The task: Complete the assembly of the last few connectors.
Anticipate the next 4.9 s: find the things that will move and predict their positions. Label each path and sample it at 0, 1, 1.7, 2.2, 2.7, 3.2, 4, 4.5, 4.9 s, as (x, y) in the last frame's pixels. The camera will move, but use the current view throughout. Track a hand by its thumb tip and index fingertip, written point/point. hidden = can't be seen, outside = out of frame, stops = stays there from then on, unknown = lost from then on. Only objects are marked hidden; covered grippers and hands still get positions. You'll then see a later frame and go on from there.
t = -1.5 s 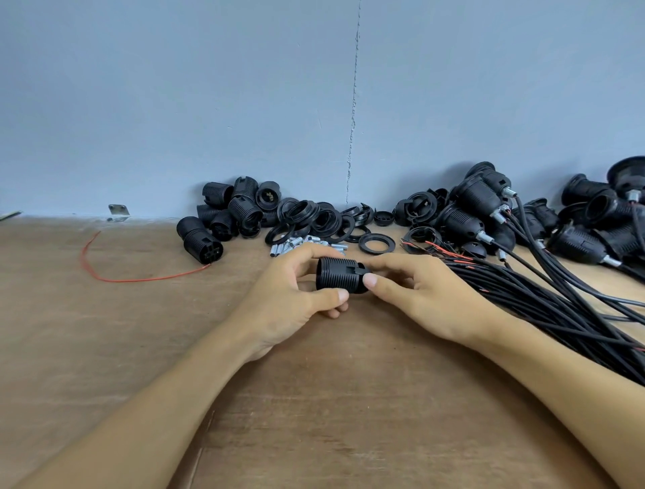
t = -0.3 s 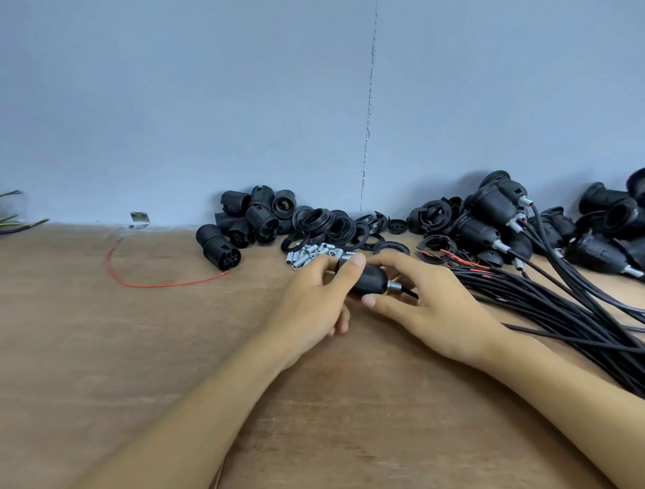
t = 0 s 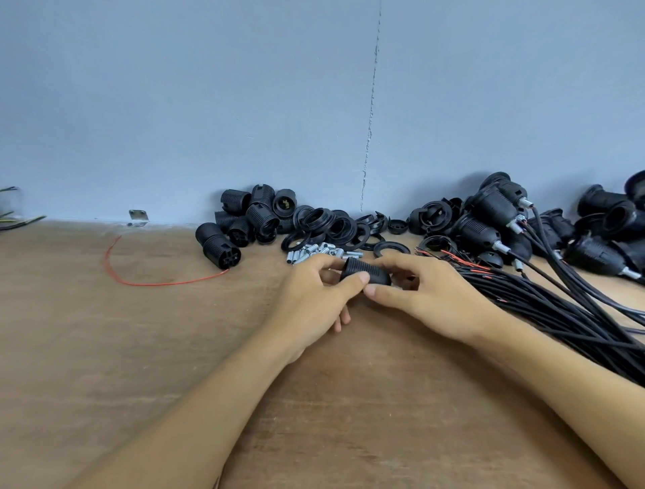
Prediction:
black lamp socket with cable: (366, 273) (383, 294) (380, 278) (384, 266) (385, 264) (380, 267) (386, 264) (378, 275) (387, 263)
black plastic shade ring: (392, 250) (354, 252) (356, 270) (363, 259) (367, 256) (361, 260) (369, 257) (359, 271) (370, 258)
left hand: (360, 273)/(351, 264) (337, 246)/(345, 251) (362, 265)/(358, 279) (360, 279)/(364, 270) (374, 258)/(365, 222) (344, 229)/(370, 240) (340, 228)/(362, 229) (334, 221)/(355, 225) (338, 223)/(364, 232)
right hand: (364, 291)/(361, 271) (374, 248)/(367, 259) (381, 296)/(369, 255) (387, 274)/(375, 257) (387, 272)/(378, 253) (384, 280)/(376, 254) (389, 277)/(383, 253) (381, 287)/(373, 258) (389, 275)/(384, 249)

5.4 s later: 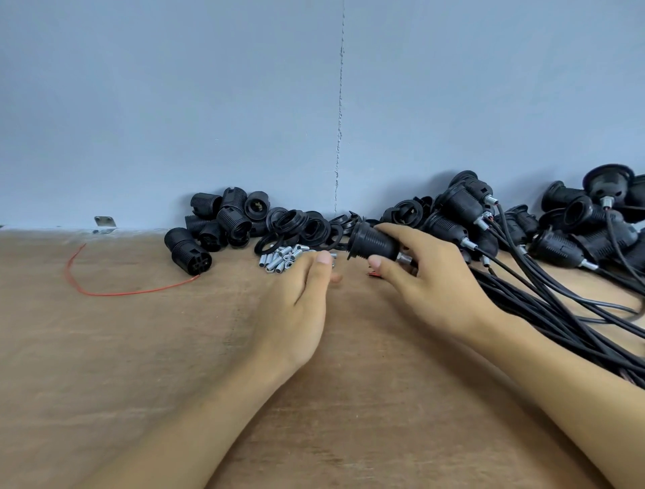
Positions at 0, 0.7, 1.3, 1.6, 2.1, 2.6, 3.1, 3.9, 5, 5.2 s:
black lamp socket with cable: (375, 243) (476, 153) (475, 193) (506, 195) stops
black plastic shade ring: (357, 239) (466, 144) (459, 181) (502, 186) stops
black domed socket cap: (371, 226) (371, 226) (371, 226) (371, 226) (371, 226) (371, 226) (371, 226) (328, 205) (299, 283) (294, 286)
left hand: (321, 252)/(345, 266) (326, 257)/(350, 289) (338, 260)/(354, 293) (349, 288)/(356, 298) (326, 285)/(335, 290) (309, 276)/(319, 271) (314, 280)/(326, 276) (320, 268)/(293, 229) (314, 285)/(296, 255) (313, 284)/(298, 264)
right hand: (374, 256)/(374, 226) (478, 176)/(502, 142) (463, 184)/(465, 177) (437, 201)/(440, 177) (320, 235)/(320, 219) (319, 235)/(321, 219) (386, 217)/(371, 211) (327, 206)/(327, 213) (342, 268)/(349, 273) (340, 275)/(344, 270)

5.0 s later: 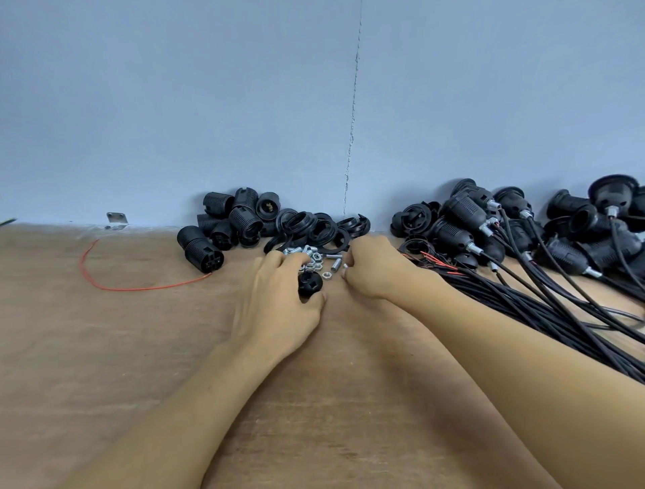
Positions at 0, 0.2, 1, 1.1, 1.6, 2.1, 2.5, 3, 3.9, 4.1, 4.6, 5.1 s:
small threaded metal tube: hidden hidden (342, 265) (344, 265) (355, 272) (351, 270) (348, 269) (347, 262) stops
small metal hex nut: hidden hidden (354, 261) (347, 265) (365, 271) (360, 268) (357, 267) (356, 260) (354, 267) stops
left hand: (324, 285)/(307, 256) (324, 285)/(309, 264) (348, 269)/(349, 253) (347, 266)/(353, 253) (346, 278)/(348, 270) (340, 274)/(346, 271) (338, 272)/(343, 269) (339, 266)/(349, 269) (339, 268)/(346, 267) (335, 264)/(344, 270) (337, 257)/(347, 275) (339, 265)/(347, 267)
right hand: (351, 269)/(359, 275) (349, 276)/(354, 272) (359, 265)/(352, 267) (351, 271)/(343, 275) (364, 258)/(365, 242) (359, 265)/(355, 252) (357, 272)/(356, 258) (357, 270)/(359, 251) (355, 269)/(355, 259) (352, 274)/(349, 255) (357, 266)/(349, 250) (355, 268)/(349, 253)

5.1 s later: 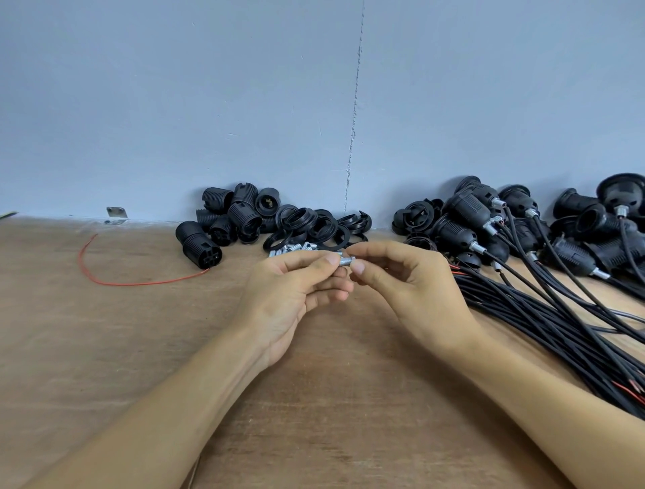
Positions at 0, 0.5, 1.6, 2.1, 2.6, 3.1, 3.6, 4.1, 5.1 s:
black domed socket cap: hidden hidden (311, 294) (339, 295) (374, 271) (360, 277) (362, 265) (368, 274) (366, 273)
small threaded metal tube: (344, 261) (346, 261) (334, 253) (322, 259) (340, 262) (344, 270) (343, 265) (350, 272) (352, 274)
small metal hex nut: (351, 261) (351, 261) (339, 253) (326, 259) (343, 262) (348, 270) (347, 265) (353, 272) (355, 274)
left hand: (338, 262)/(346, 265) (339, 267)/(345, 260) (320, 255)/(325, 250) (314, 261)/(319, 254) (330, 260)/(335, 257) (335, 270)/(346, 263) (332, 266)/(341, 262) (339, 274)/(348, 265) (340, 275)/(347, 275)
right hand: (354, 266)/(348, 250) (371, 235)/(366, 273) (362, 249)/(366, 296) (325, 306)/(327, 265) (352, 280)/(354, 252) (343, 295)/(349, 264) (347, 281)/(349, 243) (370, 238)/(356, 265) (365, 240)/(365, 295)

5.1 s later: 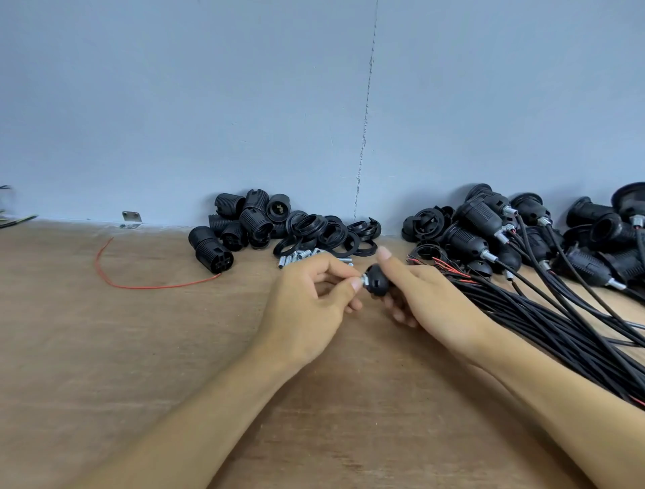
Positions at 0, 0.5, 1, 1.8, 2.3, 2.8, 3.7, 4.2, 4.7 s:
black domed socket cap: (377, 280) (383, 281) (369, 287) (376, 291) (377, 289) (365, 279) (373, 286) (340, 263) (307, 262)
small threaded metal tube: (363, 281) (369, 284) (354, 282) (360, 287) (361, 287) (353, 284) (361, 292) (325, 266) hidden
black cable with red and black leads: hidden hidden hidden hidden hidden hidden (459, 290) (447, 290) (440, 286)
left hand: (350, 282)/(357, 283) (354, 284)/(360, 287) (345, 282)/(352, 283) (350, 287)/(356, 288) (353, 288)/(358, 287) (345, 286)/(350, 280) (358, 299)/(353, 290) (321, 270)/(335, 262) (294, 266)/(309, 260)
right hand: (376, 248)/(375, 302) (382, 239)/(373, 277) (362, 264)/(360, 286) (365, 266)/(365, 292) (368, 259)/(374, 300) (358, 281)/(355, 282) (422, 282)/(425, 281) (368, 267)/(351, 263) (377, 268)/(365, 265)

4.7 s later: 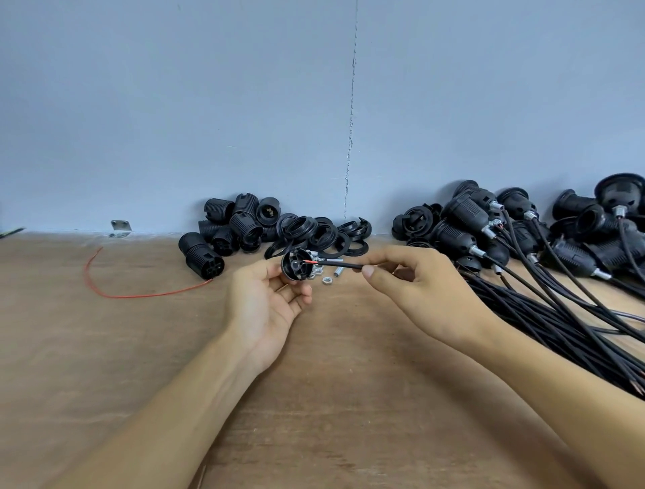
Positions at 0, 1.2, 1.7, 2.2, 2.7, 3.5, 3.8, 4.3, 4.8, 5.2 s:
black domed socket cap: (296, 264) (308, 263) (325, 271) (336, 268) (340, 267) (324, 256) (335, 270) (340, 293) (340, 298) (357, 296)
small threaded metal tube: hidden hidden (311, 267) (324, 266) (319, 262) (311, 255) (321, 266) (338, 272) (358, 284) (374, 294)
small metal hex nut: hidden hidden hidden hidden hidden hidden (324, 266) (338, 276) (355, 286) (369, 294)
black cable with red and black leads: (428, 283) (427, 302) (428, 312) (429, 309) (428, 311) (370, 281) (312, 265) (318, 248) (390, 304) (404, 293)
left hand: (285, 268)/(298, 262) (295, 270)/(309, 257) (303, 269)/(320, 261) (323, 261)/(328, 268) (333, 263)/(334, 265) (311, 246)/(315, 255) (326, 254)/(329, 268) (340, 255)/(351, 283) (383, 301)/(354, 293) (328, 266)/(322, 275)
right hand: (366, 268)/(354, 265) (365, 270)/(361, 294) (366, 277)/(362, 298) (367, 270)/(364, 292) (368, 269)/(374, 295) (369, 258)/(365, 290) (369, 276)/(359, 289) (357, 268)/(342, 275) (372, 294)/(382, 298) (366, 300)/(392, 304)

